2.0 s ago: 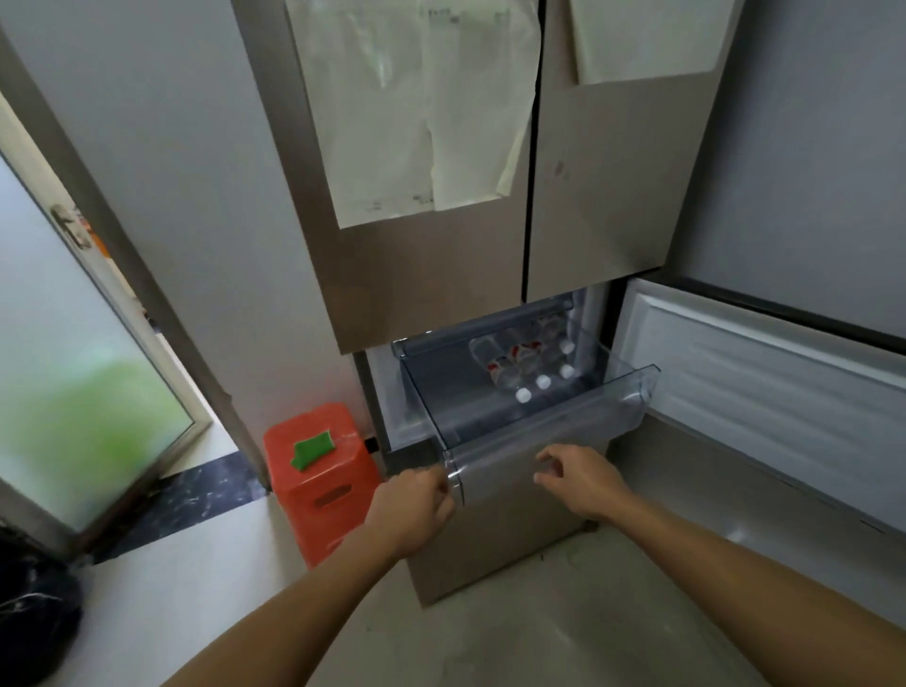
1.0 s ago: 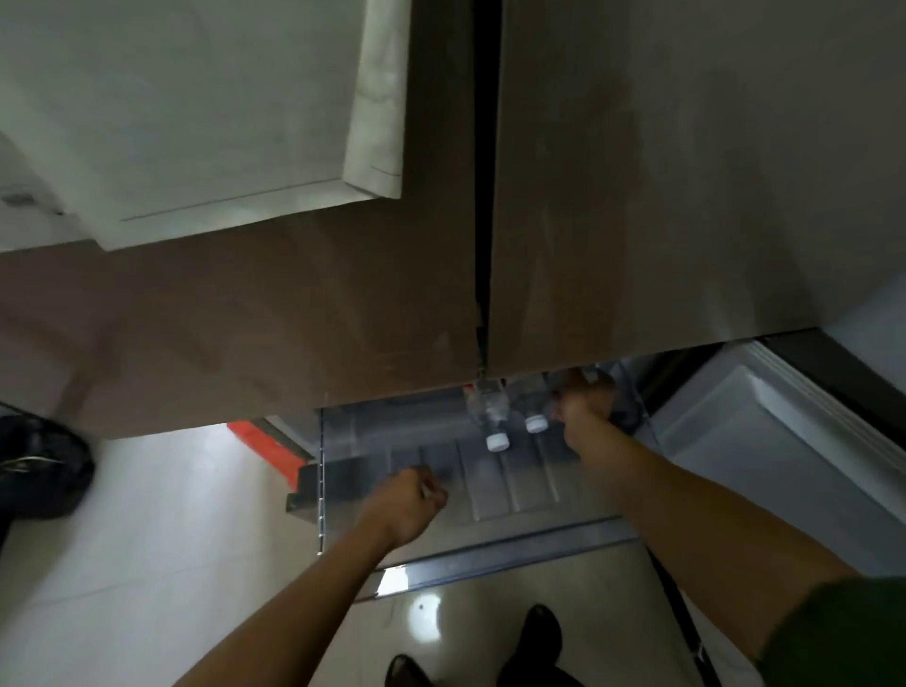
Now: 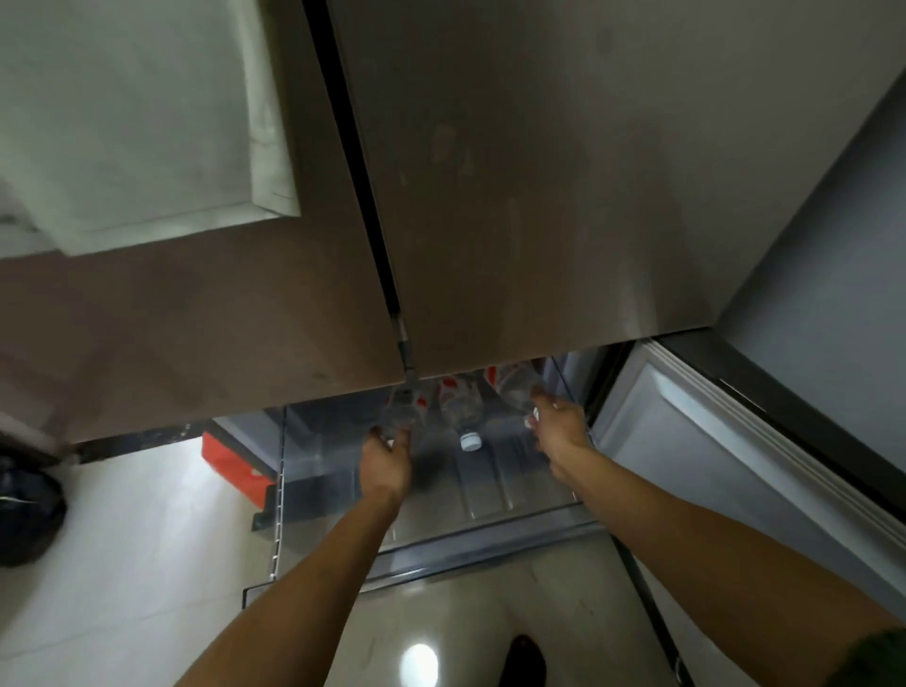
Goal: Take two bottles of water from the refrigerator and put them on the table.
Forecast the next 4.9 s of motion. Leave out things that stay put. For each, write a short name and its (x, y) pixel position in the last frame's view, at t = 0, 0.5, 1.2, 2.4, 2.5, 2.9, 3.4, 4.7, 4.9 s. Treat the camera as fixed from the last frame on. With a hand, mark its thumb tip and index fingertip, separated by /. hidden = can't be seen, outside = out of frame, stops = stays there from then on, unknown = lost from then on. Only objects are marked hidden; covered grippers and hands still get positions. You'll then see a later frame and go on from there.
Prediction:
clear water bottle with red label: (405, 411) (332, 502) outside hidden hidden hidden hidden hidden hidden
clear water bottle with red label: (515, 387) (484, 459) outside hidden hidden hidden hidden hidden hidden
left hand: (406, 426)/(394, 429) (279, 470)/(289, 471) outside unknown
right hand: (534, 391)/(523, 411) (552, 429)/(543, 446) outside unknown

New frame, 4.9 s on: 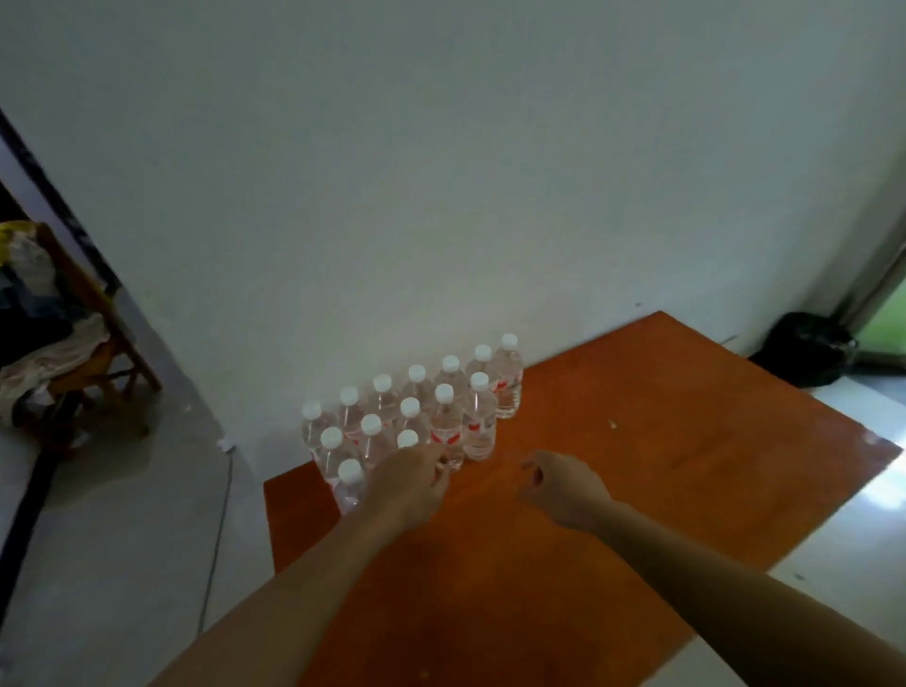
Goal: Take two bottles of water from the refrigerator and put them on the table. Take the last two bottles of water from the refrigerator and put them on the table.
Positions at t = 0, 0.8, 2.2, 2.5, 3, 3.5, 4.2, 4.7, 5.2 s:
left hand: (452, 461)/(452, 453) outside outside outside outside outside outside outside outside
right hand: (514, 484)/(516, 462) outside unknown

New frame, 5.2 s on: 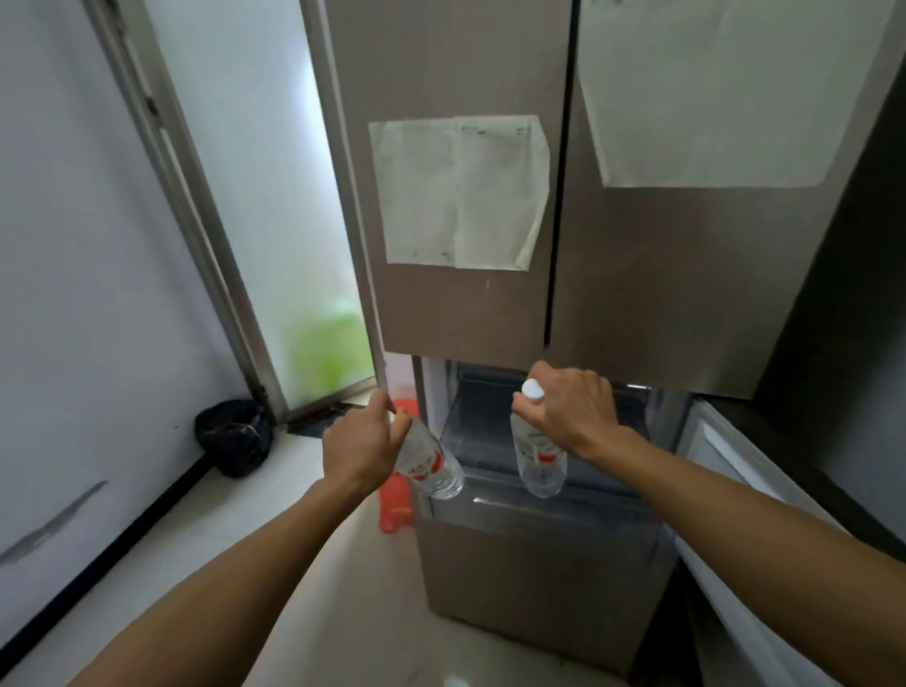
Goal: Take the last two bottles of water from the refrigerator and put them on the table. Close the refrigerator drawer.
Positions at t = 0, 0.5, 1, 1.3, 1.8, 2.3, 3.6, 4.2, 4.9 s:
clear water bottle with red label: (426, 459) outside hidden hidden hidden hidden hidden hidden hidden
clear water bottle with red label: (539, 446) outside outside outside hidden hidden hidden hidden hidden
left hand: (404, 404)/(389, 410) outside unknown
right hand: (518, 387)/(538, 387) (158, 636)/(191, 595) outside outside unknown

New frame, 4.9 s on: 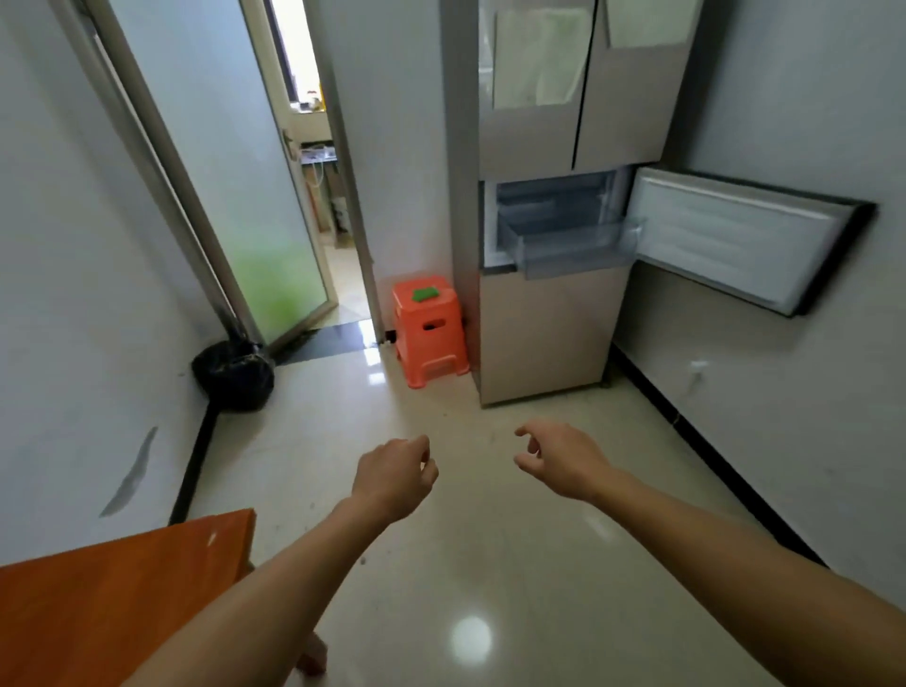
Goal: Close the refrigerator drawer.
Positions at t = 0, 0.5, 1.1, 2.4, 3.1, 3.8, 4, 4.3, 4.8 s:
clear plastic refrigerator drawer: (566, 234) (566, 234) (566, 234) (568, 214) (553, 216) stops
brown refrigerator door with white lining: (736, 238) (736, 238) (736, 238) (736, 238) (736, 238) (719, 231) (726, 242) (726, 247) (652, 256)
left hand: (433, 453)/(425, 456) (536, 325)/(530, 328) (567, 256)/(562, 262) (534, 224)/(546, 230) (519, 213)/(525, 215) (592, 214)/(591, 218) (611, 212)/(609, 215) (614, 212)/(611, 216) (588, 227)/(584, 233)
right hand: (512, 453)/(513, 428) (604, 334)/(607, 323) (618, 253)/(621, 247) (619, 216)/(611, 218) (595, 205)/(587, 208) (677, 163)/(676, 163) (711, 173)/(721, 176) (708, 177)/(724, 186) (644, 193)/(660, 187)

